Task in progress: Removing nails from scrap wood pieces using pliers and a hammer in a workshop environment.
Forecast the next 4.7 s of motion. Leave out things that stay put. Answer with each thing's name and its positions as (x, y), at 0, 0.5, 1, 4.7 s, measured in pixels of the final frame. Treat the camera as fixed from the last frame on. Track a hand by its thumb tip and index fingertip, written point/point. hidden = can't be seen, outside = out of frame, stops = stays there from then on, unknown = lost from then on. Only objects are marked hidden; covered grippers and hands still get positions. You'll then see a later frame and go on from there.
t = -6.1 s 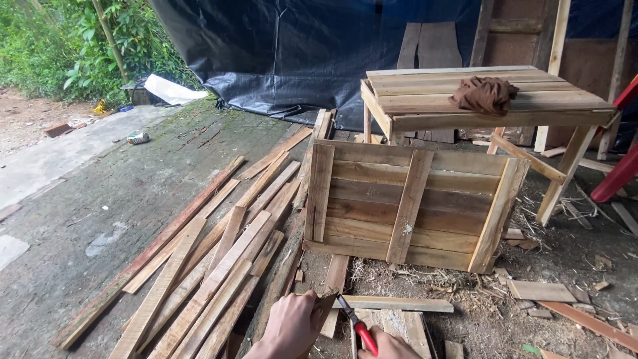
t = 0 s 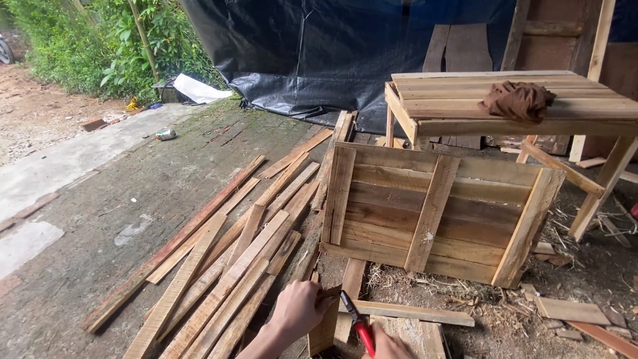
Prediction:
left hand: (330, 299)/(316, 305) (330, 299)/(316, 304) (327, 298)/(315, 304) (336, 307)/(324, 315)

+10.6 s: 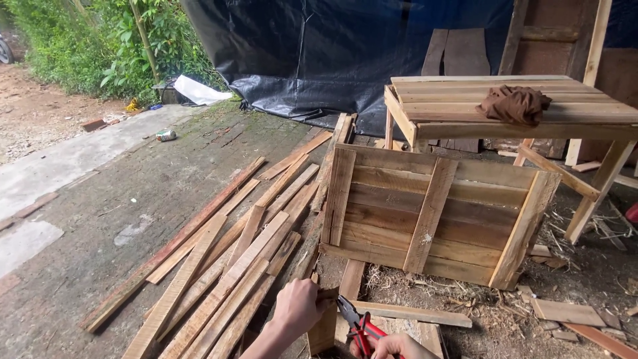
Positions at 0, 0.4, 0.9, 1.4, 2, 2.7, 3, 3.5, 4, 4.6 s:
red-handled pliers: hidden (356, 324) (358, 326) (360, 323) (358, 325) (359, 324) (358, 324) (375, 331) (391, 337) (390, 326)
short brown wooden plank: (323, 319) (322, 320) (323, 320) (324, 320) (322, 320) (323, 320) (323, 319) (298, 318) (285, 325) (266, 321)
small nail: hidden hidden hidden hidden hidden hidden hidden hidden (361, 301) (367, 284)
left hand: (325, 302)/(316, 301) (326, 301)/(315, 303) (326, 299)/(316, 302) (331, 299)/(317, 302) (329, 298)/(316, 302) (328, 298)/(313, 300) (329, 297)/(314, 299) (288, 279)/(286, 287) (263, 295)/(250, 307) (363, 297)/(368, 281)

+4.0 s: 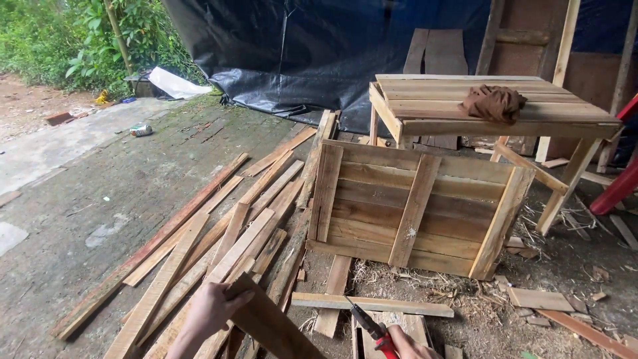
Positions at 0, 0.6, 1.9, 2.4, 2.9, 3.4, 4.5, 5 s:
red-handled pliers: (377, 332) (374, 319) hidden hidden outside stops
short brown wooden plank: (271, 324) (251, 321) (251, 321) (251, 321) (251, 321) (251, 321) (251, 321) (260, 354)
small nail: (348, 298) (356, 282) (357, 307) (373, 337) hidden hidden hidden hidden
left hand: (250, 296)/(235, 308) (353, 295)/(357, 279) (354, 315)/(349, 301) (367, 342)/(371, 318) (363, 341)/(369, 321) (350, 345)/(359, 326) (266, 313)/(271, 301) (248, 349)/outside
right hand: (377, 349)/(382, 336) (382, 353)/(380, 326) (369, 347)/(365, 338) (380, 339)/(374, 336) unknown

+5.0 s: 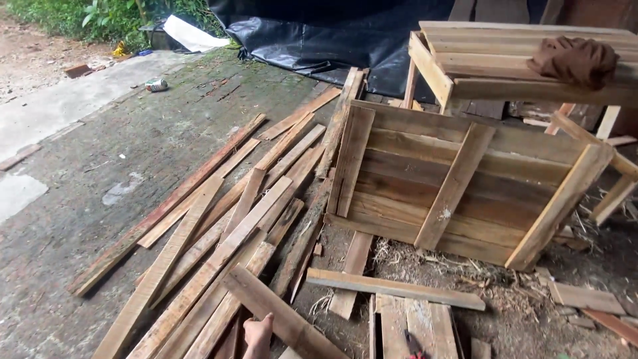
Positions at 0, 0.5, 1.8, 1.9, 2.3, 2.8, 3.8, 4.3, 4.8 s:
red-handled pliers: (415, 348) (415, 348) (415, 348) (415, 348) (415, 348) (415, 348) (415, 348) (415, 348) (417, 278)
short brown wooden plank: (284, 317) (301, 291) outside outside (399, 352) (420, 344) outside (430, 350) (410, 319)
left hand: (272, 313)/(251, 321) (291, 297)/(290, 297) (273, 258)/(272, 253) (274, 251)/(269, 246) (277, 256)/(272, 249) (289, 250)/(288, 246) (346, 284)/(353, 261) (343, 282)/(350, 257) (358, 254)/(361, 243)

